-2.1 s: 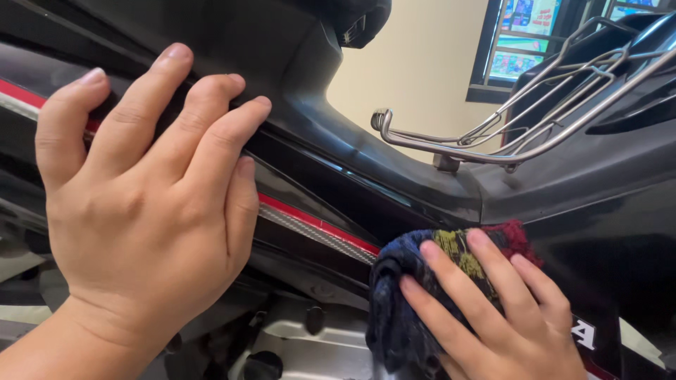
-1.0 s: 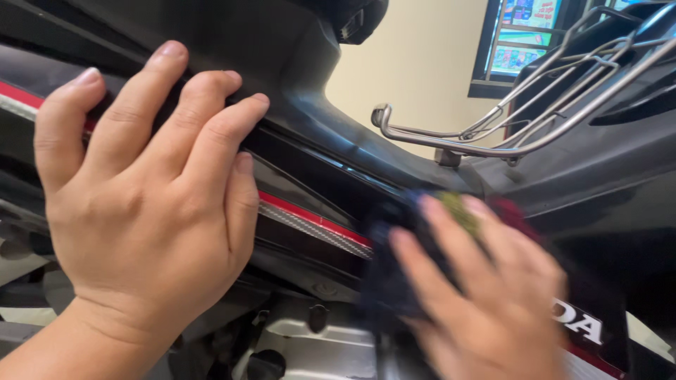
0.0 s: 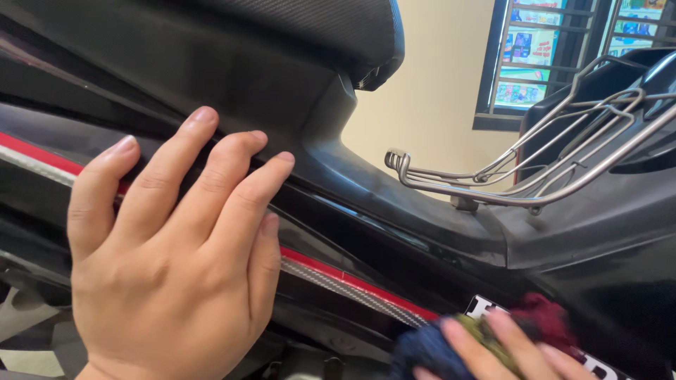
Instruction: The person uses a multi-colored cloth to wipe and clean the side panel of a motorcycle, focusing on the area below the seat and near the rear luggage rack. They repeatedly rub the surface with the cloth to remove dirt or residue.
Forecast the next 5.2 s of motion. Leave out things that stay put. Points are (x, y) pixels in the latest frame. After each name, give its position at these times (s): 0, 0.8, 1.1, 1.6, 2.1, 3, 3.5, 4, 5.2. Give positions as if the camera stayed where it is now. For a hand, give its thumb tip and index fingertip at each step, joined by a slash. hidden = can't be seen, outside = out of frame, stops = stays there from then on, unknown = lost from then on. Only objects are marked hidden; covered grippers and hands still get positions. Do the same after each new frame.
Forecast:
multi-colored cloth: (423, 329) (360, 306) (454, 325) (431, 325) (521, 350) (395, 264) (375, 256) (342, 268) (443, 304)
left hand: (259, 206)/(284, 167) (260, 211)/(280, 169) (253, 201)/(280, 168) (260, 208)/(281, 173) (264, 210)/(283, 177) (272, 208)/(289, 177) (273, 216)/(283, 180) (289, 213)/(302, 180) unknown

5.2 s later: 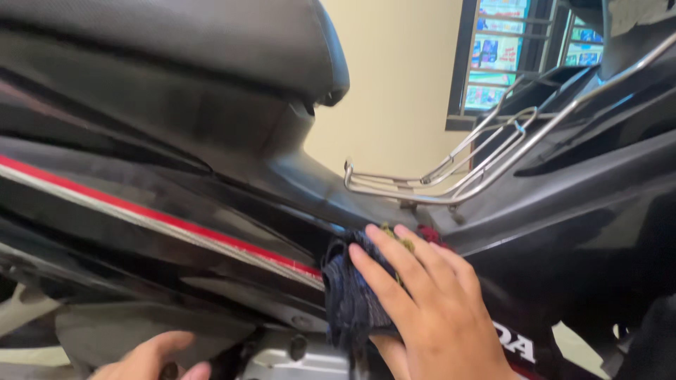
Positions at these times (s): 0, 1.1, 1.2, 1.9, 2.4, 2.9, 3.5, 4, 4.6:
multi-colored cloth: (378, 280) (410, 302) (378, 280) (276, 238) (275, 240) (283, 242) (276, 252) (276, 250) (293, 262)
right hand: (383, 339)/(358, 258) (389, 348)/(372, 275) (353, 334)/(345, 251) (284, 304)/(267, 213) (267, 304)/(266, 214) (269, 306)/(279, 211) (275, 314)/(271, 235) (275, 314)/(260, 228) (295, 314)/(274, 231)

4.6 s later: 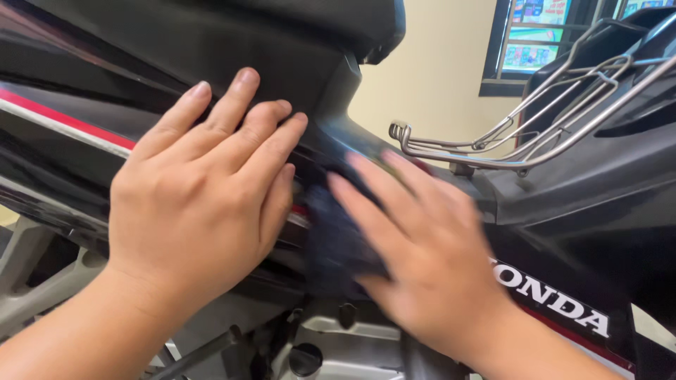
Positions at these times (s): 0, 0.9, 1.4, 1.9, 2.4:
multi-colored cloth: (364, 222) (380, 218) (479, 254) (475, 253) (477, 248)
left hand: (286, 157)/(303, 121) (284, 155)/(303, 119) (296, 150)/(317, 113) (303, 154)/(326, 121) (271, 201)/(291, 144)
right hand: (363, 274)/(349, 188) (376, 278)/(382, 180) (457, 280)/(440, 218) (427, 298)/(444, 209) (484, 290)/(454, 219)

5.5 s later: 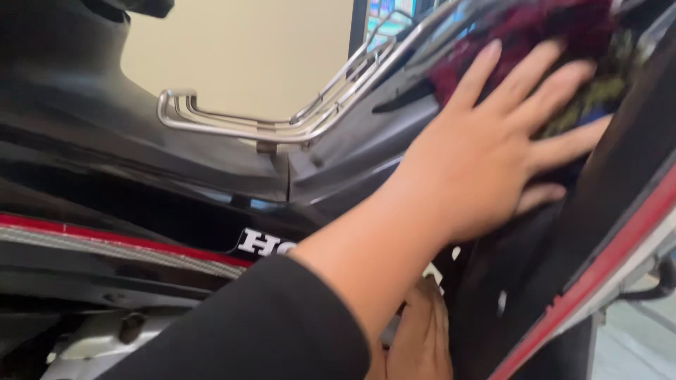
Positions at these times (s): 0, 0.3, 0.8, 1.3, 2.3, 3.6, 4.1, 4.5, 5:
multi-colored cloth: (544, 79) (388, 193) (502, 135) (498, 153) (382, 191) (418, 172) (384, 202) (543, 87) (521, 110)
left hand: (551, 207)/(603, 137) (372, 275)/(435, 244) (477, 243)/(543, 193) (501, 249)/(554, 175) (425, 278)/(465, 207) (459, 254)/(507, 182) (428, 276)/(479, 218) (573, 198)/(605, 117) (546, 228)/(609, 136)
right hand: (370, 330)/(404, 290) (372, 338)/(413, 288) (373, 345)/(412, 288) (366, 347)/(413, 291) (382, 346)/(420, 292) (475, 319)/(534, 350) (481, 315)/(539, 351) (470, 315)/(535, 341) (466, 317)/(525, 351)

